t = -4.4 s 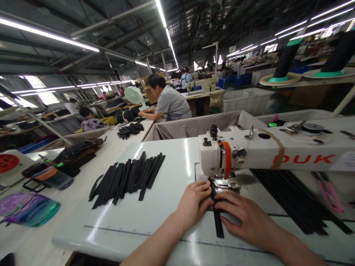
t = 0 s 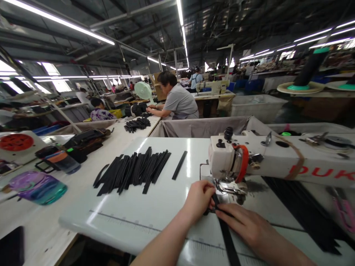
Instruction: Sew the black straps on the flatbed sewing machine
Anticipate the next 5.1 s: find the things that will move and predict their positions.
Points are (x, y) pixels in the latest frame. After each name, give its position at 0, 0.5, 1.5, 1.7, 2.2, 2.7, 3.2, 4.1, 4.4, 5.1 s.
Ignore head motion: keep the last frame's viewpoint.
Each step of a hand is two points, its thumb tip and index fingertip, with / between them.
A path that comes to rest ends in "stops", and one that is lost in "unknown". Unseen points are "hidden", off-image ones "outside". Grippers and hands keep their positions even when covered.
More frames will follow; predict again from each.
black fabric strap: (226, 233) (223, 224) (227, 233) (224, 215) (221, 200) (219, 190) (219, 189) (214, 184) (211, 182) (223, 214)
left hand: (213, 189)/(215, 189) (215, 191)/(220, 197) (216, 190)/(219, 198) (216, 189)/(219, 196) (216, 189)/(220, 195) (216, 189)/(221, 197) (216, 189)/(220, 198) (209, 177)/(214, 177) (207, 180)/(206, 185) (218, 203)/(220, 200)
right hand: (238, 220)/(217, 213) (235, 216)/(218, 205) (232, 212)/(218, 203) (231, 209)/(218, 201) (233, 216)/(223, 216) (233, 206)/(219, 199) (233, 206)/(220, 197) (234, 207)/(222, 202) (233, 209)/(220, 201) (232, 217)/(219, 208)

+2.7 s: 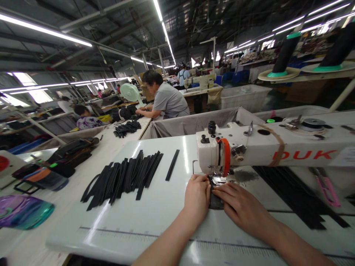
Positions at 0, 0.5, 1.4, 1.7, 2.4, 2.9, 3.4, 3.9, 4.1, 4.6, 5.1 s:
black fabric strap: (211, 185) (211, 183) (207, 179) (204, 177) (217, 208) (217, 208) (213, 192) (212, 183) (211, 182) stops
left hand: (209, 184)/(214, 191) (209, 184)/(213, 192) (202, 173)/(207, 172) (200, 176)/(199, 181) (211, 197)/(213, 194) (211, 195)/(214, 193) (211, 191)/(214, 191) (211, 191)/(214, 190) (210, 189)/(214, 189) stops
right hand: (226, 199)/(212, 193) (226, 198)/(213, 192) (227, 199)/(216, 196) (226, 202)/(213, 196) (225, 209)/(213, 203) (225, 208)/(213, 200) (226, 211)/(218, 212) (222, 198)/(213, 190) (222, 198)/(212, 188) (222, 198)/(212, 187) (224, 199)/(214, 190)

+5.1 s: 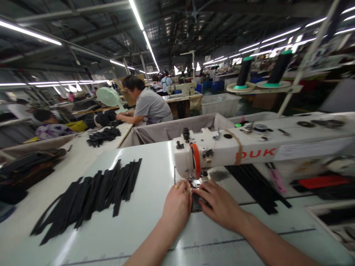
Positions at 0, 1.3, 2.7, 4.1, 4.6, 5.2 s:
black fabric strap: (190, 183) (139, 179) stops
black fabric strap: hidden (198, 222) (200, 228) (192, 188) (190, 185) (198, 211)
left hand: (191, 191)/(194, 190) (198, 199)/(198, 196) (191, 188)/(194, 197) (190, 188)/(193, 193) (184, 182)/(189, 182) (188, 192)/(191, 194)
right hand: (203, 200)/(194, 192) (208, 231)/(189, 226) (205, 206)/(190, 201) (203, 198)/(192, 193) (205, 199)/(193, 196) (203, 202)/(191, 199)

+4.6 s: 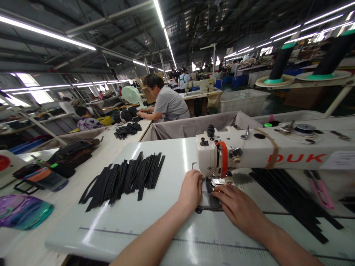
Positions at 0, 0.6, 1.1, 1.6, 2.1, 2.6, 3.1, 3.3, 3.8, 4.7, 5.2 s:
black fabric strap: (209, 184) (217, 210) (215, 211) (215, 210) (213, 195) (211, 186) (211, 184) (210, 183) (210, 183) (170, 170) (170, 174)
black fabric strap: hidden hidden hidden hidden hidden hidden hidden hidden hidden (260, 199) (231, 225)
left hand: (202, 180)/(207, 180) (206, 190)/(209, 192) (210, 196)/(213, 193) (209, 192)/(213, 192) (209, 191)/(213, 192) (210, 192)/(213, 190) (209, 191)/(213, 190) (209, 191)/(213, 189) (210, 189)/(213, 187) (193, 183)/(196, 186) (210, 189)/(210, 187)
right hand: (224, 200)/(212, 195) (222, 203)/(210, 197) (221, 202)/(212, 199) (223, 202)/(213, 199) (225, 206)/(216, 210) (223, 198)/(213, 194) (223, 195)/(212, 188) (223, 195)/(213, 188) (223, 195)/(213, 188) (251, 193)/(250, 195) (229, 205)/(210, 204)

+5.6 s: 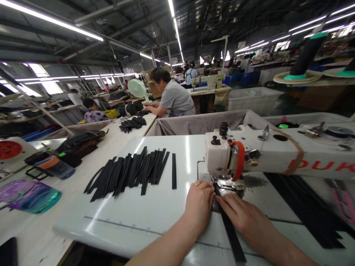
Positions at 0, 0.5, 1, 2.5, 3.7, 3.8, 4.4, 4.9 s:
black fabric strap: (229, 224) (227, 232) (227, 232) (225, 218) (217, 194) (217, 191) (217, 185) (216, 186)
left hand: (213, 192)/(217, 197) (213, 189)/(218, 194) (212, 189)/(217, 196) (211, 187)/(217, 194) stops
right hand: (230, 208)/(217, 200) (228, 206)/(216, 200) (228, 205)/(216, 200) (228, 200)/(217, 197) (232, 208)/(222, 211) (231, 205)/(220, 205) (230, 199)/(218, 195) (230, 200)/(219, 196)

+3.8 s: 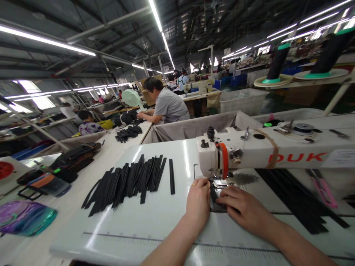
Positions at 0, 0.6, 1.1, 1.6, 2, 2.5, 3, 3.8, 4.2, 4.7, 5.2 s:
black fabric strap: (172, 177) (172, 177) (172, 177) (153, 168) (152, 175) stops
black fabric strap: (214, 191) (213, 186) (212, 187) (211, 185) (200, 174) (218, 210) (218, 212) (217, 202) (213, 190) (212, 184) (212, 183)
left hand: (208, 188)/(215, 190) (210, 188)/(215, 192) (209, 188)/(214, 192) (161, 175)/(167, 169) (201, 174)/(201, 176) (212, 202)/(214, 194) (214, 204)/(215, 196) (211, 195)/(215, 191) (211, 195)/(215, 192) (210, 195)/(216, 189) (210, 195)/(214, 187)
right hand: (227, 203)/(217, 204) (226, 198)/(215, 195) (226, 199)/(215, 196) (229, 198)/(217, 195) (228, 199)/(217, 197) (224, 206)/(213, 203) (223, 206)/(215, 204) (226, 205)/(216, 205) (228, 203)/(217, 205) (225, 198)/(214, 190) (225, 198)/(214, 190)

